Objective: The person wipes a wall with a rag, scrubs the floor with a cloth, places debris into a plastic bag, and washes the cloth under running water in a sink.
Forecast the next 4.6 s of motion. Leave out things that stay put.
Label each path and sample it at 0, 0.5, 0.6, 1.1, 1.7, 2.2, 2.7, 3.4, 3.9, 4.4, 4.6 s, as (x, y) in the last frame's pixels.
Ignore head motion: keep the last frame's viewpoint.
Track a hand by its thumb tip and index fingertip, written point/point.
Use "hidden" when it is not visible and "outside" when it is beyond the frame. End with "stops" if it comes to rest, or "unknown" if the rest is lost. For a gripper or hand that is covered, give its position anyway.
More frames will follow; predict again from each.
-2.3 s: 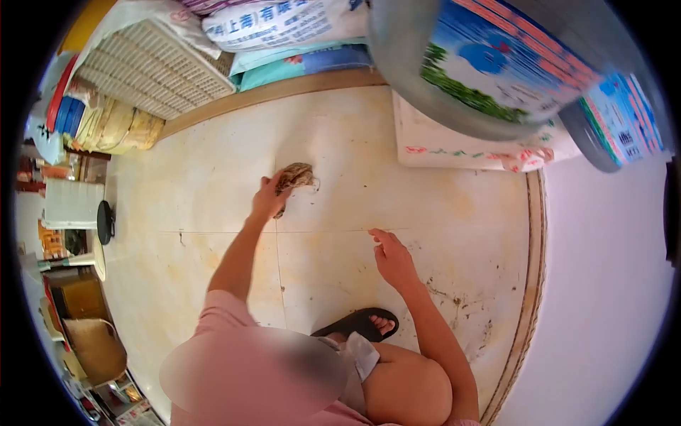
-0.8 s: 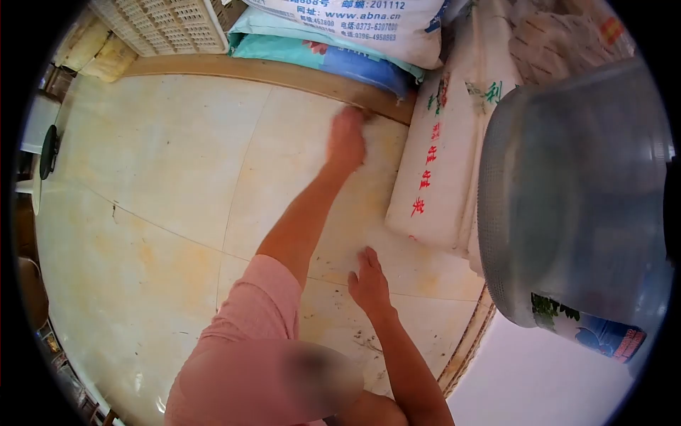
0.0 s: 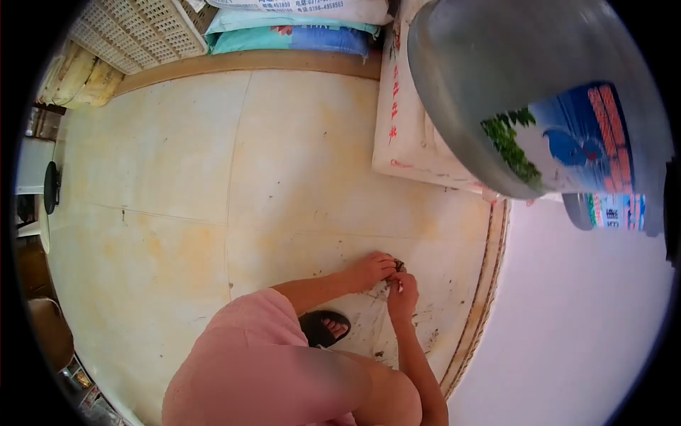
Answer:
brown patterned rag: (395, 268) (291, 181) (346, 229) (394, 192) (458, 239) (449, 278) (428, 227) (427, 327) (463, 283) (424, 323) (383, 244)
left hand: (384, 270)/(390, 267) (289, 204)/(291, 190) (334, 243)/(339, 233) (392, 201)/(396, 189) (450, 228)/(461, 224) (439, 281)/(447, 277) (422, 228)/(432, 225) (434, 317)/(440, 313) (454, 285)/(466, 279) (409, 321)/(424, 318) (371, 251)/(382, 242)
right hand: (393, 280)/(392, 272) (353, 276)/(353, 260) (367, 285)/(369, 271) (420, 288)/(426, 277) (410, 302)/(415, 293) (429, 313)/(436, 305) (431, 333)/(433, 329) (434, 365)/(438, 361) (397, 375)/(399, 370) (430, 333)/(437, 326) (428, 312)/(436, 302)

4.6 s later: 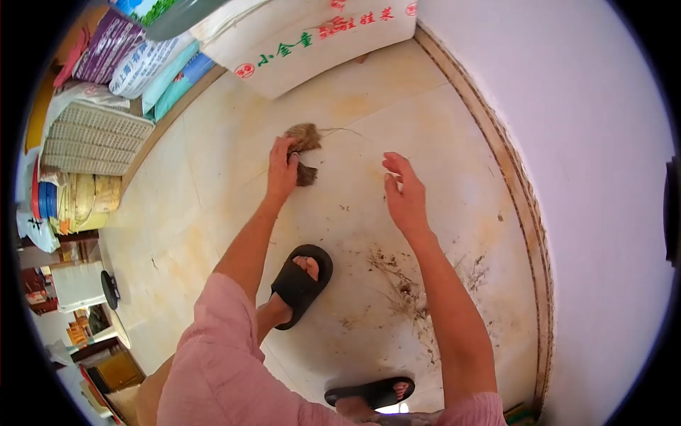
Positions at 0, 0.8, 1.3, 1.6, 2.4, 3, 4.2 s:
brown patterned rag: (303, 144) (466, 290) (454, 293) (358, 235) (385, 290) (211, 255) (361, 250)
left hand: (299, 158)/(299, 141) (463, 280)/(473, 265) (431, 307)/(440, 281) (338, 245)/(346, 221) (368, 299)/(372, 290) (222, 277)/(213, 265) (353, 276)/(356, 267)
right hand: (392, 180)/(391, 160) (478, 297)/(479, 281) (477, 294)/(472, 280) (396, 229)/(380, 214) (397, 286)/(382, 278) (223, 260)/(212, 259) (372, 262)/(355, 252)

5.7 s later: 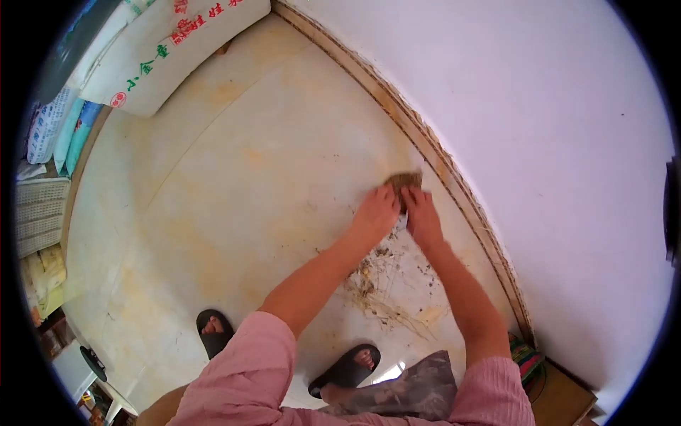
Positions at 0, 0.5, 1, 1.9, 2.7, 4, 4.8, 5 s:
brown patterned rag: (403, 185) (297, 163) (345, 205) (405, 247) (412, 281) (400, 277) (457, 275) (427, 301)
left hand: (386, 211)/(389, 199) (286, 198)/(295, 181) (327, 229)/(341, 211) (396, 258)/(413, 253) (417, 286)/(423, 286) (398, 275)/(403, 279) (448, 285)/(461, 285) (419, 304)/(432, 300)
right hand: (411, 210)/(403, 189) (318, 190)/(306, 175) (373, 225)/(357, 206) (420, 271)/(422, 254) (424, 306)/(428, 294) (411, 301)/(415, 288) (464, 306)/(470, 290) (437, 324)/(445, 309)

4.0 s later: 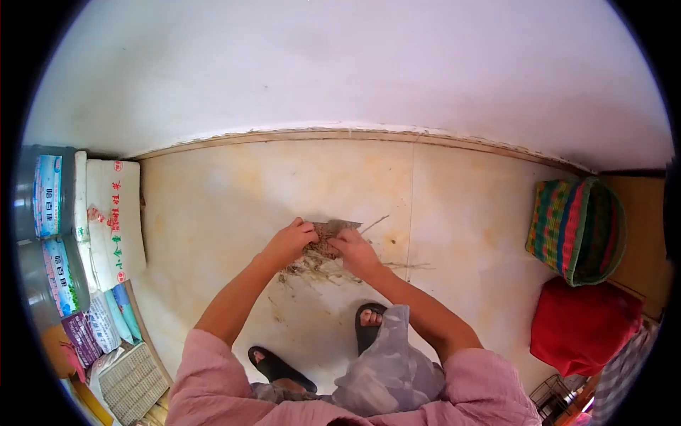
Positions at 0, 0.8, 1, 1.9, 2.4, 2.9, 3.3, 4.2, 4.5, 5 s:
brown patterned rag: (331, 233) (394, 185) (382, 231) (386, 232) (406, 196) stops
clump of straw and dirt debris: (312, 263) (312, 263) (312, 263) (321, 268) (330, 259) (319, 282) (318, 262) (306, 271) (272, 280) (232, 301)
left hand: (306, 238)/(314, 237) (366, 207)/(385, 195) (349, 246)/(361, 232) (352, 288)/(331, 261) (338, 264)/(332, 261) (321, 266)/(320, 276) (315, 258)/(314, 263) (288, 260)/(294, 267) (252, 264)/(257, 274) (206, 287)/(211, 296)
right hand: (347, 247)/(334, 235) (418, 209)/(406, 190) (404, 246)/(395, 228) (401, 261)/(403, 243) (455, 249)/(466, 228) (422, 289)/(422, 286) (338, 262)/(336, 260) (309, 280)/(299, 269) (358, 259)/(359, 236) (316, 231)/(305, 210)

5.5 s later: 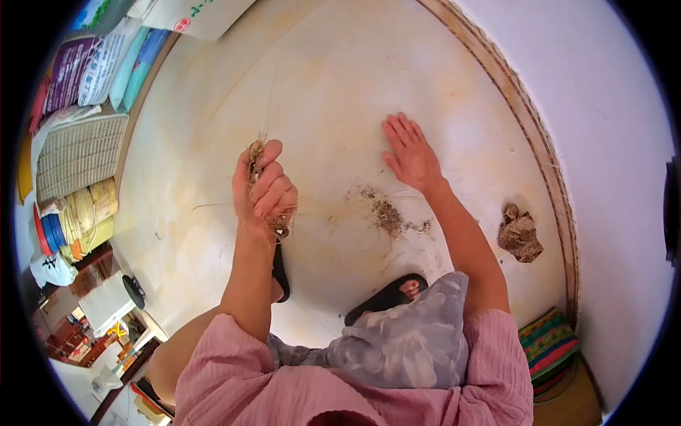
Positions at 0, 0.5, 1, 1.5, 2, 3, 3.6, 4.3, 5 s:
brown patterned rag: (519, 234) (519, 234) (519, 234) (519, 234) (519, 234) (519, 234) (519, 234) (519, 234) (475, 199)
clump of straw and dirt debris: (263, 184) (278, 193) (293, 194) (257, 196) (275, 218) (398, 226) (360, 200) (329, 203) (324, 198)
left hand: (254, 146)/(258, 165) (267, 152)/(270, 172) (286, 151)/(290, 172) (245, 155)/(251, 173) (267, 186)/(273, 197) (410, 198)/(418, 213) (369, 166)/(369, 192) (333, 160)/(334, 189) (327, 151)/(328, 180)
right hand: (382, 160)/(379, 129) (363, 281)/(352, 274) (420, 239)/(429, 216) (335, 247)/(332, 211) (357, 205)/(361, 204) (385, 218)/(395, 210) (442, 199)/(456, 179) (380, 197)/(381, 195) (496, 202)/(505, 201)

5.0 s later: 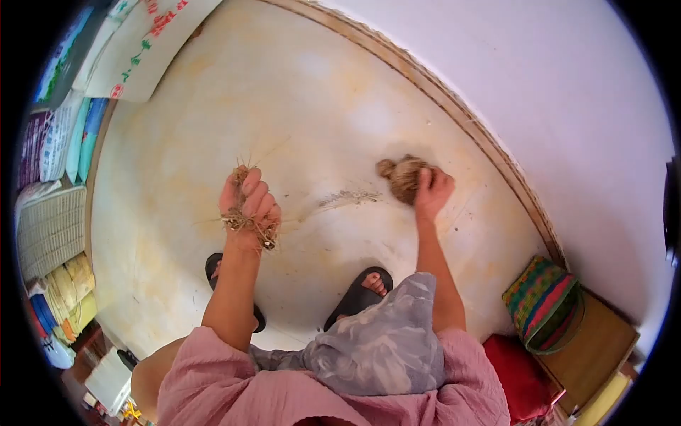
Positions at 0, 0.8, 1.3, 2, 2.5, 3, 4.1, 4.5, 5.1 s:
brown patterned rag: (405, 178) (429, 229) (398, 311) hidden hidden hidden (100, 409) (97, 395) (86, 389)
clump of straw and dirt debris: (246, 208) (215, 182) hidden hidden hidden hidden hidden hidden hidden
left hand: (239, 168)/(243, 190) (213, 141)/(212, 160) unknown
right hand: (424, 172)/(435, 170) (427, 213)/(428, 213) (391, 274)/(363, 260) unknown

